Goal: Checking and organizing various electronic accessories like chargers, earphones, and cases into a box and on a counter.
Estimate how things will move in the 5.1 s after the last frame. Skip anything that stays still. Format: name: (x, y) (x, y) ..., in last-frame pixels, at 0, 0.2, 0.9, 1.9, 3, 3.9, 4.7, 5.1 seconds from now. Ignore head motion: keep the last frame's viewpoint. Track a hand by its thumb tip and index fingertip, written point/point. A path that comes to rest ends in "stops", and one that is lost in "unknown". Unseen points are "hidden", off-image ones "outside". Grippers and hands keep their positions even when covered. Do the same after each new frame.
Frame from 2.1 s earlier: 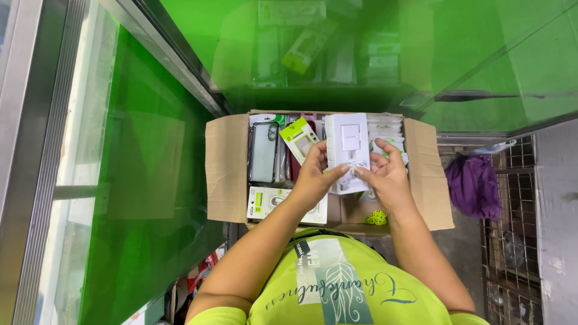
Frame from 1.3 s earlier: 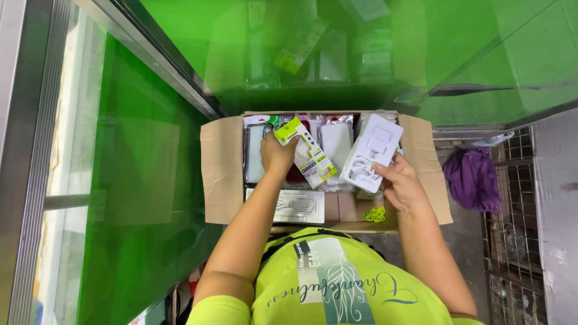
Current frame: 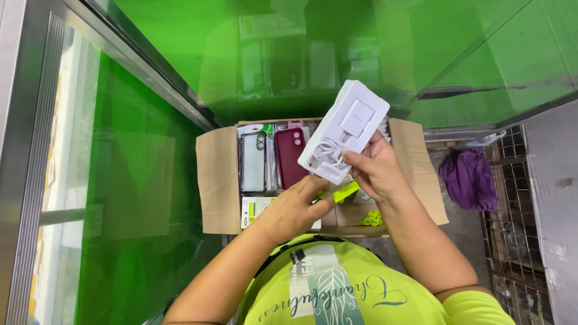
lime green and white charger box: (338, 194) (323, 193) (311, 205) (311, 198) (338, 176) (383, 192) (381, 195) (394, 188)
left hand: (323, 212)/(331, 203) (313, 195)/(313, 189) (313, 172)/(307, 168) (314, 160)/(309, 157) (333, 156)/(336, 150) (375, 197)/(382, 180) (362, 201)/(369, 188) (375, 132)/(383, 117)
right hand: (347, 154)/(351, 126) (346, 159)/(354, 123) (345, 170)/(354, 127) (329, 189)/(328, 170) (356, 158)/(355, 155) (388, 194)/(386, 183) (390, 195)/(381, 181) (393, 144)/(396, 129)

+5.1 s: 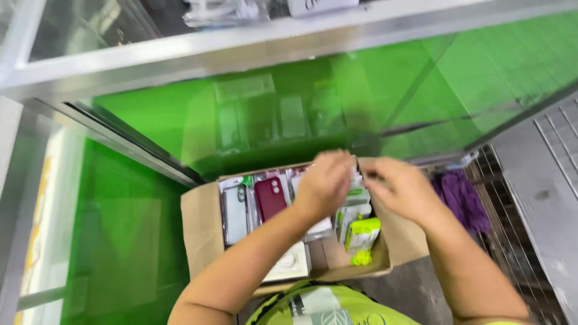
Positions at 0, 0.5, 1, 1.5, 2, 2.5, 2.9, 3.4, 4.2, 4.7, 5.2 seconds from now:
white and green earbuds box: (322, 5) outside (366, 46) (344, 168) (313, 186) (314, 200) (328, 208) (317, 206) (318, 206) (313, 208) (321, 204)
left hand: (347, 174)/(352, 161) (288, 59)/(278, 29) (318, 81)/(314, 45) (330, 189)/(325, 155) (297, 200)/(280, 181) (280, 211)/(288, 199) (302, 225)/(303, 205) (288, 207)/(283, 197) (293, 207)/(279, 185) (287, 214)/(281, 197) (294, 215)/(287, 201)
right hand: (367, 183)/(367, 168) (288, 7)/outside (344, 117)/(382, 92) (328, 207)/(382, 165) (323, 211)/(351, 172) (329, 221)/(343, 174) (329, 219)/(360, 185) (332, 221)/(346, 182) (333, 217)/(346, 181) (334, 222)/(336, 180) (336, 211)/(350, 180)

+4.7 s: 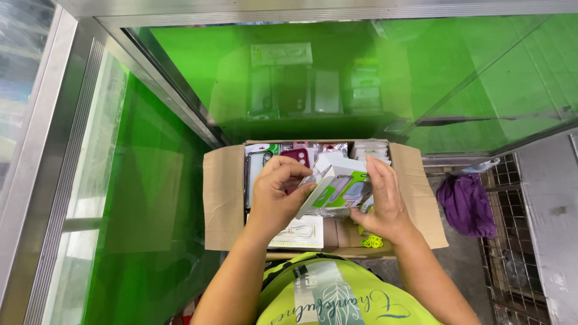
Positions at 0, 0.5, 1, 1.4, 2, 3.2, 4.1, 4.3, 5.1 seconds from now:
white and green earbuds box: (338, 188) (347, 185) (333, 168) (324, 167) (336, 173) (324, 189) hidden hidden hidden
white tray with blue earbuds: hidden hidden hidden (286, 169) (271, 154) (285, 160) (315, 171) (315, 172) (320, 177)
light blue earbud charging case: hidden hidden hidden hidden (290, 160) (295, 174) (319, 187) (318, 189) (323, 194)
left hand: (315, 186)/(312, 170) (323, 188)/(318, 173) (304, 173)/(301, 159) (287, 161)/(288, 162) (232, 141)/(250, 138) (283, 162)/(277, 144) (297, 159)/(308, 153) (298, 160)/(308, 155) (305, 163)/(305, 158)
right hand: (354, 206)/(368, 163) (358, 195)/(383, 164) (353, 189)/(364, 146) (350, 190)/(350, 141) (361, 204)/(364, 152) (326, 217)/(335, 168) (344, 180)/(336, 176) (343, 180)/(336, 176) (338, 191)/(328, 179)

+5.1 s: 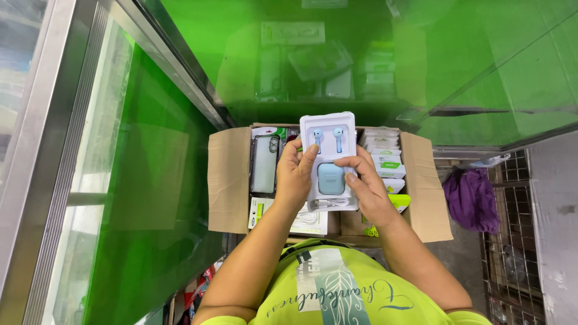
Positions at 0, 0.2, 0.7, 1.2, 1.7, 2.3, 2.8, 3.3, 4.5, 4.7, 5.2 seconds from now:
white and green earbuds box: hidden hidden hidden (298, 143) (298, 143) (319, 168) (325, 168) (326, 203) (319, 204) (321, 203) (315, 206)
white tray with blue earbuds: (329, 162) (329, 164) (329, 164) (335, 153) (333, 154) (390, 152) (386, 151) (379, 114) (367, 135) (365, 131) (361, 132)
light blue earbud charging case: (331, 179) (331, 184) (325, 182) (334, 169) (333, 168) (386, 163) (382, 161) (369, 126) (352, 155) (349, 148) (344, 150)
left hand: (314, 147)/(313, 142) (313, 147)/(312, 142) (313, 147)/(312, 143) (327, 160)/(321, 140) (326, 159)/(317, 138) (308, 157)/(285, 148) (309, 159)/(295, 148) (333, 189)/(343, 181) (322, 184)/(328, 174) (325, 184)/(332, 175) (329, 177)/(329, 169)
right hand: (347, 176)/(337, 164) (347, 181)/(343, 170) (340, 189)/(344, 173) (360, 163)/(358, 137) (358, 160)/(359, 135) (405, 159)/(406, 145) (402, 161)/(403, 149) (391, 133)/(388, 116) (370, 162)/(377, 134) (367, 154)/(375, 134) (363, 156)/(366, 136)

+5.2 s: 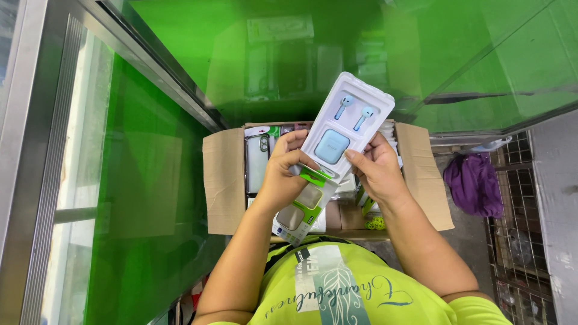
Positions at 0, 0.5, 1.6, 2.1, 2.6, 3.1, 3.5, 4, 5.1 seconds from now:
white and green earbuds box: (303, 206) (307, 202) (311, 200) (317, 188) (324, 174) (335, 181) (355, 180) (361, 203) (349, 199)
light blue earbud charging case: (331, 146) (335, 141) (330, 158) hidden hidden hidden hidden hidden hidden
left hand: (318, 176)/(317, 167) (319, 171)/(314, 165) (316, 177)/(314, 168) (323, 169)/(318, 161) (320, 162)/(313, 152) (324, 166)/(319, 157) (348, 173)/(337, 152) (353, 203)/(355, 189) (339, 205)/(341, 193)
right hand: (351, 151)/(353, 131) (351, 145)/(352, 127) (349, 155)/(412, 100) (336, 161)/(323, 161) (336, 169)/(351, 141) (352, 171)/(351, 160) (376, 166)/(382, 142) (369, 212)/(368, 194) (355, 205)/(356, 192)

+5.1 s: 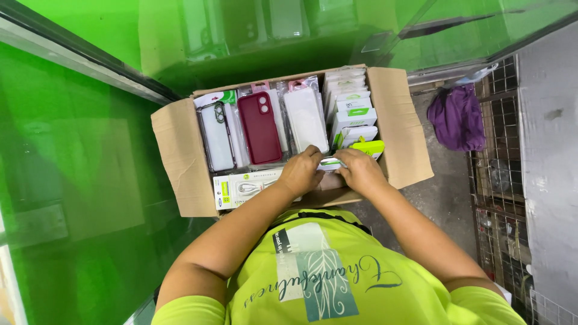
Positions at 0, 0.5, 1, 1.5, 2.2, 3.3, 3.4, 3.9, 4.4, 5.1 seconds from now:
lime green and white charger box: (367, 150) (367, 150) (356, 148) (368, 168) (364, 172) (361, 155) (358, 159) (354, 169) (358, 167) (358, 171)
white and green earbuds box: (331, 166) (329, 166) (425, 128) (385, 116) (344, 133) (354, 126) (354, 126) (358, 129) (351, 126) (351, 126)
small white accessory box: (357, 136) (357, 136) (357, 122) (366, 148) (365, 156) (360, 138) (354, 140) stops
left hand: (320, 173)/(321, 160) (320, 175)/(322, 162) (357, 149)/(352, 126) (352, 173)/(360, 158) (348, 177)/(361, 150) (353, 165)/(353, 132) (344, 145)/(347, 120) (342, 133)/(346, 112) (353, 161)/(355, 155) (351, 170)/(352, 165)
right hand: (337, 171)/(337, 157) (338, 173)/(335, 155) (459, 144)/(462, 116) (416, 123)/(416, 98) (364, 137)/(357, 118) (381, 165)/(378, 138) (371, 173)/(373, 153) (370, 172)/(369, 161) (371, 173)/(368, 162) (376, 173)/(368, 157)

